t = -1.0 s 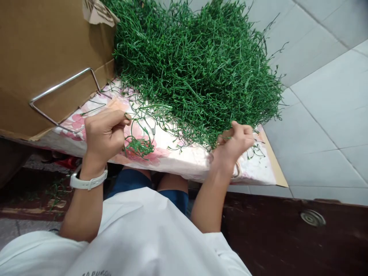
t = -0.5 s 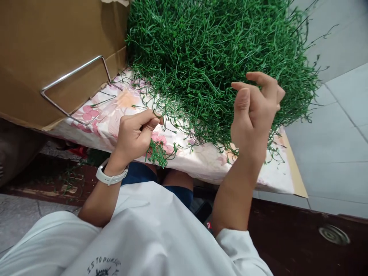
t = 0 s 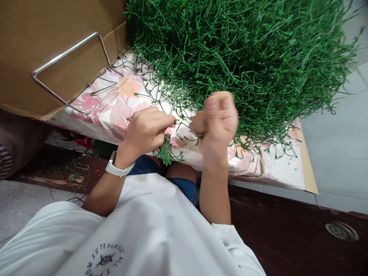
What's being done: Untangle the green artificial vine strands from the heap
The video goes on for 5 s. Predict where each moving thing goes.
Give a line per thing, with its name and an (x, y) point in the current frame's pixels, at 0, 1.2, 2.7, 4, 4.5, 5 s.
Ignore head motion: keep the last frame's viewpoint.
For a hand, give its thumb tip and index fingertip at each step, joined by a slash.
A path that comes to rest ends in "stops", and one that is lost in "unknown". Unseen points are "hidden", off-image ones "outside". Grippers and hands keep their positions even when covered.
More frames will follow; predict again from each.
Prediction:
tangled bunch of green artificial vine strands: (166, 149) (162, 151) (190, 139) (186, 146) (173, 137) (178, 145)
left hand: (158, 125)/(165, 132) (176, 123)/(181, 118) (193, 112)/(185, 117) (185, 126)/(196, 133) (186, 98)/(174, 103) (196, 116)/(183, 118)

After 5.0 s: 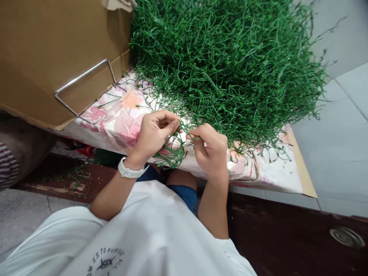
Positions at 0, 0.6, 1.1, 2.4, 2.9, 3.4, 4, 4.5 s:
tangled bunch of green artificial vine strands: (174, 150) (163, 134) (165, 164) (159, 156) (195, 155) (142, 160) (167, 173) (142, 154)
left hand: (188, 124)/(178, 126) (156, 99)/(149, 104) (181, 114)/(191, 121) (179, 119)/(172, 87) (206, 155)/(192, 165) (168, 118)/(163, 136) (194, 143)/(187, 158) (150, 105)/(151, 125)
right hand: (192, 135)/(189, 144) (261, 151)/(258, 156) (219, 142)/(215, 141) (262, 150)/(261, 146) (227, 149)/(225, 149) (323, 157)/(318, 150) (198, 152)/(198, 160) (266, 171)/(253, 182)

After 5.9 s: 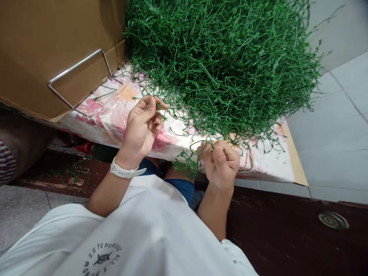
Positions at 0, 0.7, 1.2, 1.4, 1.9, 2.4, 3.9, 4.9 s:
tangled bunch of green artificial vine strands: (189, 161) (181, 156) (172, 150) (167, 149) (182, 149) (175, 141) (122, 95) (163, 126)
long green artificial vine stem: hidden hidden hidden hidden (191, 118) (159, 98) (60, 51) (126, 71)
left hand: (162, 97)/(154, 105) (186, 118)/(186, 97) (191, 122)/(181, 138) (183, 109)/(174, 126) (197, 124)/(196, 122) (169, 98)/(167, 107) (62, 49)/(71, 41) (128, 73)/(139, 77)
right hand: (216, 149)/(211, 164) (209, 153)/(205, 160) (199, 154)/(197, 151) (223, 139)/(220, 135) (197, 144)/(189, 137) (184, 150)/(186, 137) (203, 159)/(213, 156) (213, 138)/(206, 129)

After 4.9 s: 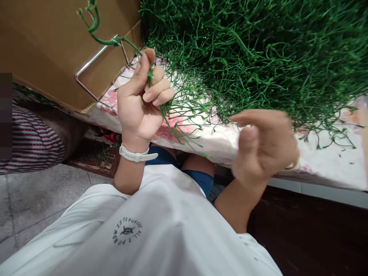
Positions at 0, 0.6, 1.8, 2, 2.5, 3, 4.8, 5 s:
tangled bunch of green artificial vine strands: (180, 113) (176, 106) (169, 92) (175, 97) (175, 100) (190, 109) (298, 160) (332, 165)
long green artificial vine stem: (138, 51) (134, 53) (111, 18) (122, 26) (119, 32) (144, 43) (113, 41) (94, 57)
left hand: (141, 55)/(152, 55) (137, 58)/(143, 51) (114, 24)/(132, 15) (124, 26)/(144, 33) (114, 35)/(133, 31) (146, 45)/(150, 46) (122, 55)/(133, 59) (103, 54)/(126, 67)
right hand: (242, 126)/(233, 115) (186, 147)/(186, 157) (214, 166)/(210, 169) (215, 162)/(214, 160) (247, 112)/(246, 111) (235, 117)/(235, 112) (358, 167)/(298, 182) outside/(314, 185)

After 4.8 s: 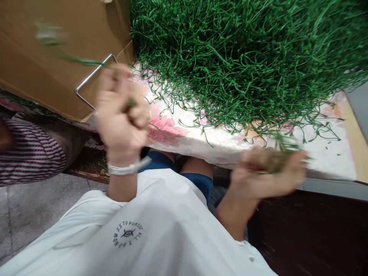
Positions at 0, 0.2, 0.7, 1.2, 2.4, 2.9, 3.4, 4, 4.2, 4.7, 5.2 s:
tangled bunch of green artificial vine strands: (279, 155) (306, 157) (252, 154) (241, 149) (274, 144) (273, 120) (237, 119) (256, 124) (245, 118) stops
long green artificial vine stem: (108, 66) (94, 78) (164, 86) (169, 97) hidden hidden hidden hidden hidden hidden hidden
left hand: (116, 74)/(123, 78) (101, 74)/(118, 84) (171, 85)/(177, 97) (174, 97)/(183, 99) unknown
right hand: (325, 157)/(284, 176) (346, 155)/(297, 177) (267, 152)/(242, 169) (254, 149)/(235, 165) (305, 147)/(268, 158) (308, 120)/(261, 137) (258, 116)/(240, 134) (284, 120)/(258, 134) (280, 116)/(255, 130) (270, 117)/(249, 128) (270, 118)/(250, 129)

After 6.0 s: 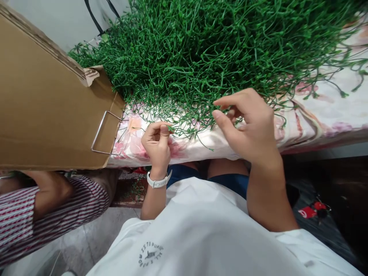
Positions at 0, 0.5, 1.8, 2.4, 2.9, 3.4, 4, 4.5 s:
tangled bunch of green artificial vine strands: (189, 126) (184, 134) (205, 168) (181, 145) (179, 140) (184, 131) (192, 120) (180, 130)
left hand: (166, 122)/(171, 126) (171, 125)/(174, 134) (202, 153)/(182, 164) (156, 139)/(170, 157) (158, 132)/(168, 153) (80, 153)/(108, 167) (146, 132)/(167, 136) (174, 131)/(178, 144)
right hand: (211, 118)/(209, 109) (202, 136)/(202, 149) (204, 131)/(198, 146) (204, 105)/(194, 98) (172, 141)/(185, 145) unknown

